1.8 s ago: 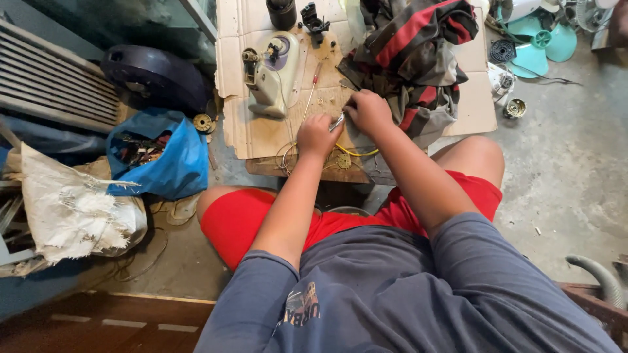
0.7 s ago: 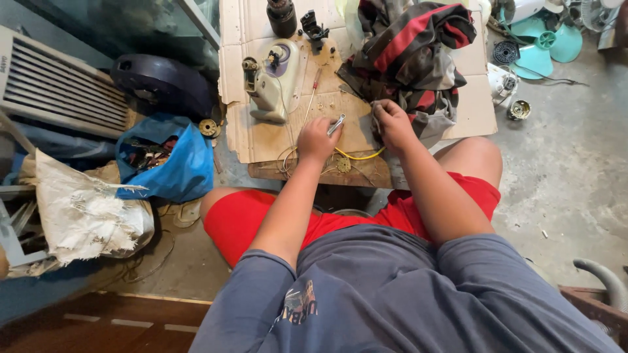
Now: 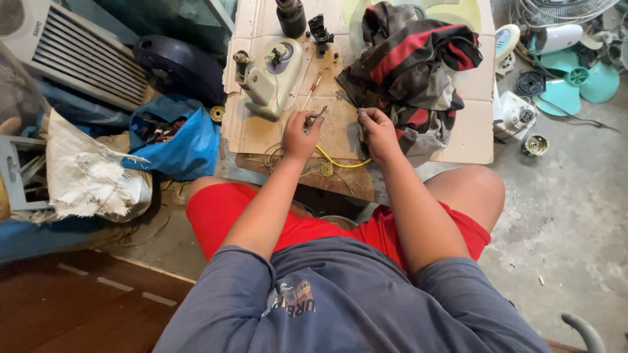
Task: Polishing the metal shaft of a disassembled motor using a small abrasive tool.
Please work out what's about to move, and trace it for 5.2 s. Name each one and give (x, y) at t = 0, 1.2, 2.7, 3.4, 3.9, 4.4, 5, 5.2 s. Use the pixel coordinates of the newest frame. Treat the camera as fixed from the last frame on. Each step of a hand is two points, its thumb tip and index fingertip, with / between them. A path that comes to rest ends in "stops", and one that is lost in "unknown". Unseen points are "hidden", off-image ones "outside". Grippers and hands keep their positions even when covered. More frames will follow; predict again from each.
small shiny metal shaft: (318, 116) (326, 122) (329, 146) (323, 150) stops
small dark piece of sandpaper: (361, 124) (348, 129) (342, 136) (333, 145) (338, 140) (332, 143) (341, 143) (341, 143)
left hand: (325, 120)/(317, 118) (318, 119)/(315, 115) (324, 151)/(320, 152) stops
right hand: (361, 113)/(361, 112) (345, 120)/(344, 118) (344, 139)/(345, 134) (334, 147)/(337, 141) (335, 146)/(339, 141) (332, 149)/(334, 144) (344, 144)/(347, 137) (342, 144)/(346, 139)

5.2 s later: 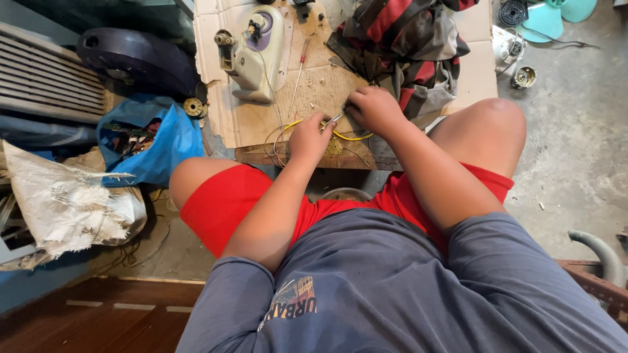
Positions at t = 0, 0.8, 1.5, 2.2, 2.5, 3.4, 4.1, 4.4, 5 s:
right hand: (350, 110)/(354, 104) (344, 101)/(344, 107) (338, 104)/(343, 109) (340, 105)/(345, 107) (340, 105)/(345, 107) (337, 106)/(342, 111) (337, 106)/(343, 111) (336, 109)/(342, 113) (339, 103)/(345, 110)

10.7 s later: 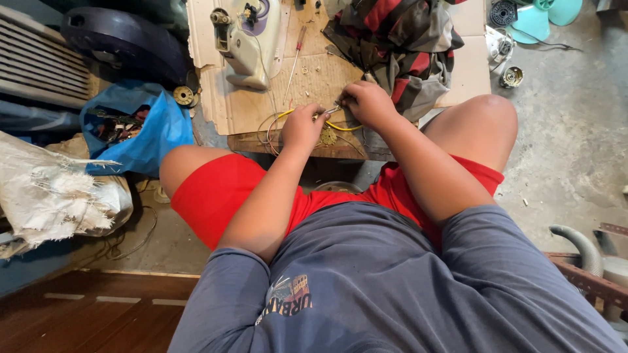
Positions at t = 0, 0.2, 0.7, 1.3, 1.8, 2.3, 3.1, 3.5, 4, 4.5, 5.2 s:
small dark piece of sandpaper: (341, 102) (341, 101) (339, 103) (336, 105) (337, 106) (338, 106) (341, 107) (338, 109) (343, 108) (366, 81) (357, 90)
right hand: (344, 104)/(345, 99) (343, 104)/(344, 99) (339, 104)/(343, 100) (339, 102)/(341, 100) (339, 101)/(340, 102) (343, 101)/(342, 100) (346, 100)/(343, 101) (342, 104)/(339, 103) (346, 101)/(342, 102) (365, 77)/(363, 73) (357, 86)/(355, 84)

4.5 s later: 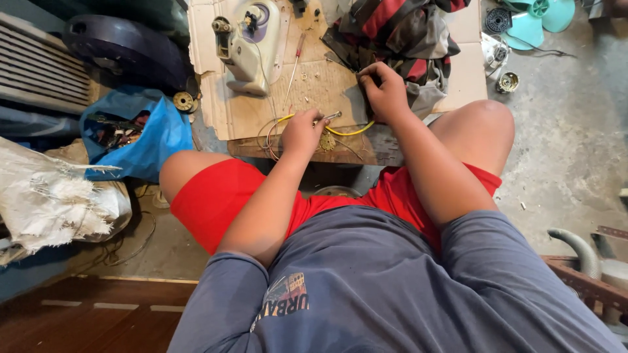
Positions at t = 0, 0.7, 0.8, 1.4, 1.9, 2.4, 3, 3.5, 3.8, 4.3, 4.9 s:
small dark piece of sandpaper: (364, 85) (355, 95) (355, 95) (340, 107) (338, 112) (336, 113) (334, 115) (349, 113) (341, 112) (341, 126) (341, 123)
right hand: (363, 82)/(360, 78) (355, 91)/(353, 89) (355, 92)/(353, 89) (340, 111)/(339, 105) (340, 116)/(338, 104) (340, 118)/(338, 106) (338, 116)/(338, 114) (345, 120)/(346, 113) (336, 122)/(334, 112) (337, 127)/(333, 112) (331, 133)/(332, 111)

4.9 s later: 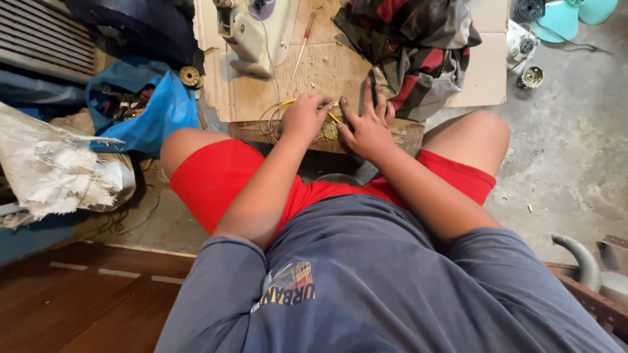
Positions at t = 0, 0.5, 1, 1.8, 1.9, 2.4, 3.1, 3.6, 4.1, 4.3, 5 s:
small shiny metal shaft: (331, 103) (330, 106) (331, 104) (331, 94) (336, 89) (347, 89) (342, 84) stops
small dark piece of sandpaper: (348, 114) (344, 106) (347, 97) (372, 95) (378, 89) (374, 85) (350, 81) stops
left hand: (329, 109)/(328, 105) (327, 110)/(327, 105) (328, 111)/(328, 105) (330, 103)/(327, 100) (338, 99)/(334, 95) (347, 98)/(339, 88) (343, 92)/(341, 92) (342, 91)/(338, 88) stops
right hand: (337, 123)/(340, 100) (335, 116)/(339, 90) (347, 111)/(348, 96) (374, 96)/(373, 90) (380, 93)/(380, 86) (373, 93)/(378, 81) (353, 82)/(353, 76) (352, 77)/(353, 69) (350, 79)/(350, 75) (350, 84)/(346, 77) (352, 86)/(349, 72)

